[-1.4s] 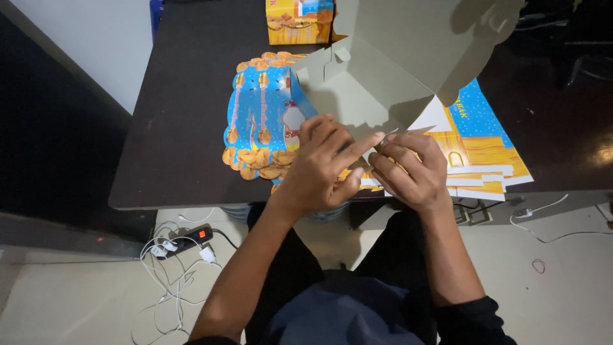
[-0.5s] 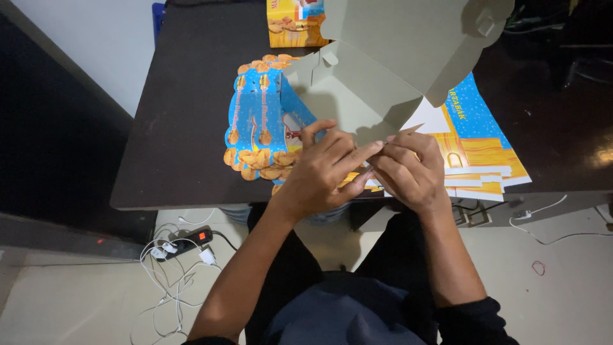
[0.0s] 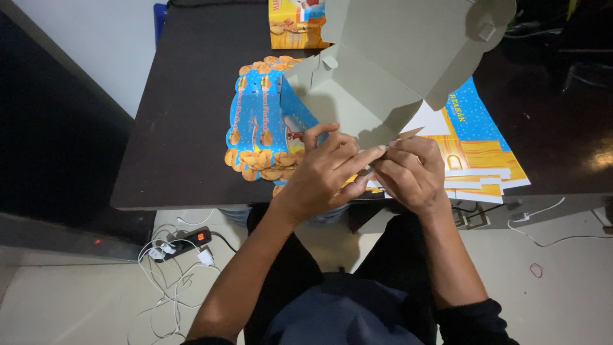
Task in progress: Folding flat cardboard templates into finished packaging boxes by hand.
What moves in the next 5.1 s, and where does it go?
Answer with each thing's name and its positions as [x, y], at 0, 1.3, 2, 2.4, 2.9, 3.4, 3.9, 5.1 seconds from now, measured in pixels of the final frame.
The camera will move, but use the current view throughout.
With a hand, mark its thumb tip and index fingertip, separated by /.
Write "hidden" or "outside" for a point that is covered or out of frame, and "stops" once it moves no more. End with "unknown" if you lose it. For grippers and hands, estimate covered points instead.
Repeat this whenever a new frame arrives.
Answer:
blue and yellow cardboard box: [372, 91] [382, 83] [393, 88] [405, 93] [395, 97] [399, 90] [391, 97] [395, 98]
left hand: [370, 173]/[385, 148] [366, 160]/[365, 145] [366, 154]/[360, 148] [362, 153]/[357, 157] [345, 144]/[356, 141] [338, 124]/[347, 137] [368, 54]/[361, 47] [364, 63]/[367, 65]
right hand: [373, 153]/[377, 162] [367, 152]/[377, 139] [368, 153]/[374, 148] [368, 154]/[374, 154] [396, 165]/[402, 159] [430, 138]/[471, 109] [435, 125]/[445, 107] [452, 131]/[464, 108]

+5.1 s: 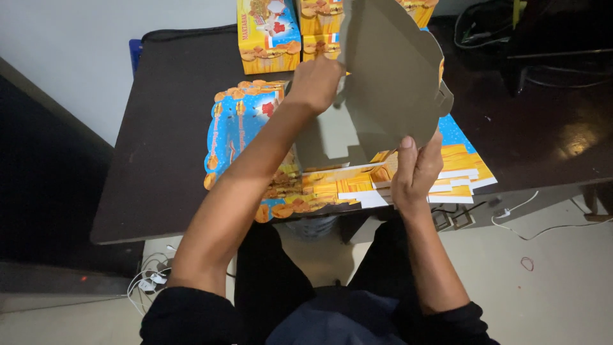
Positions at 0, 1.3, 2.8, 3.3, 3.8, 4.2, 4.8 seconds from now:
blue and yellow cardboard box: [359, 113] [319, 110] [315, 113] [315, 115] [310, 112] [313, 111] [320, 107]
left hand: [329, 83]/[333, 84] [356, 136]/[349, 143] [354, 140]/[349, 152] [366, 162]/[361, 158] [344, 160]/[341, 155] [339, 159]/[347, 155] [324, 149]/[331, 142]
right hand: [411, 140]/[419, 118] [382, 154]/[365, 152] [365, 148]/[366, 161] [369, 150]/[372, 161] [353, 154]/[375, 131] [352, 155]/[366, 127] [342, 165]/[360, 132]

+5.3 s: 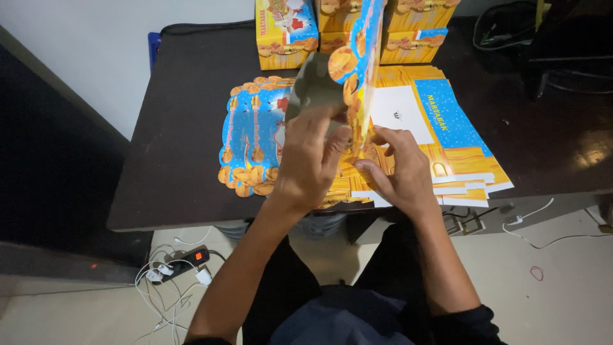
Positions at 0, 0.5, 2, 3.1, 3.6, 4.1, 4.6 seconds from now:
blue and yellow cardboard box: [340, 99] [343, 102] [350, 117] [366, 108] [362, 107] [358, 110] [358, 111]
left hand: [350, 129]/[348, 112] [365, 130]/[362, 116] [392, 147]/[389, 132] [393, 138]/[381, 140] [395, 136]/[386, 141] [398, 142]/[394, 137] [397, 144]/[388, 144]
right hand: [358, 160]/[377, 128] [358, 161]/[384, 125] [417, 145]/[414, 126] [411, 136]/[418, 133] [400, 134]/[409, 133] [405, 132]/[412, 135] [407, 134]/[412, 138]

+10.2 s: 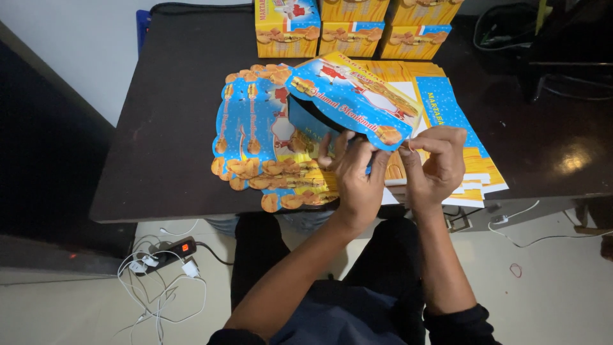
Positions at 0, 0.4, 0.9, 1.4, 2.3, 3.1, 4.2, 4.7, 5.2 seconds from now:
left hand: [393, 144]/[382, 151] [398, 146]/[387, 151] [392, 143]/[384, 148] [384, 147]/[377, 155] [394, 150]/[384, 151] [392, 148]/[385, 150] [383, 152]/[368, 163] [384, 149]/[369, 160] [400, 148]/[389, 154]
right hand: [404, 142]/[411, 145] [408, 140]/[417, 143] [399, 141]/[409, 144] [400, 145]/[407, 146] [407, 147]/[411, 146] [404, 150]/[409, 144] [390, 160]/[405, 151] [399, 151]/[404, 152] [408, 156]/[411, 144]

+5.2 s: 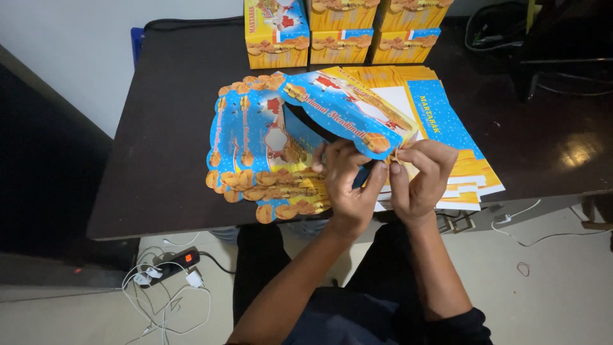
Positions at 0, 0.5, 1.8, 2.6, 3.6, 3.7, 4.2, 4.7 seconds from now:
left hand: [388, 157]/[377, 163] [384, 165]/[368, 169] [387, 159]/[373, 165] [378, 165]/[363, 170] [375, 155]/[371, 156] [377, 155]/[373, 156] [380, 149]/[373, 155] [388, 162]/[378, 165]
right hand: [397, 164]/[400, 152] [387, 173]/[398, 159] [392, 167]/[400, 157] [385, 174]/[403, 161] [381, 162]/[405, 152] [382, 161]/[408, 148] [387, 167]/[415, 165] [391, 166]/[415, 161]

